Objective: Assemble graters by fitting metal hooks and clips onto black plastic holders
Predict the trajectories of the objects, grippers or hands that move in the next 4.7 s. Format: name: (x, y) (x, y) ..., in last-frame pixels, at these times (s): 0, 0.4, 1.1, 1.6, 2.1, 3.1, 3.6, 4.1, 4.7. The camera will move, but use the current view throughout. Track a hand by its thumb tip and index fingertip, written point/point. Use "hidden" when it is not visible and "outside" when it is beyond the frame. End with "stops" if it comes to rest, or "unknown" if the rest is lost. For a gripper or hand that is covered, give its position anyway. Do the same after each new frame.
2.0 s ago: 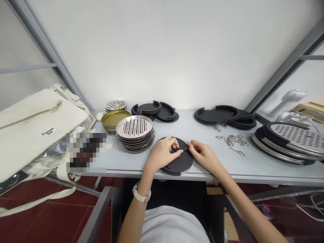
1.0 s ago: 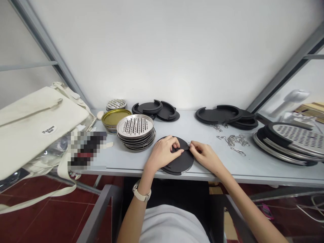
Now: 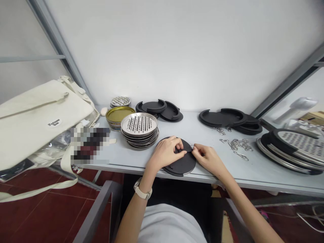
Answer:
right hand: (192, 149)/(201, 156) (193, 151)/(201, 157) (192, 146)/(195, 151) (193, 145)/(196, 151) (192, 145)/(196, 151) (192, 146)/(198, 152) (192, 144)/(198, 152) (192, 145)/(196, 152) (192, 148)/(199, 154)

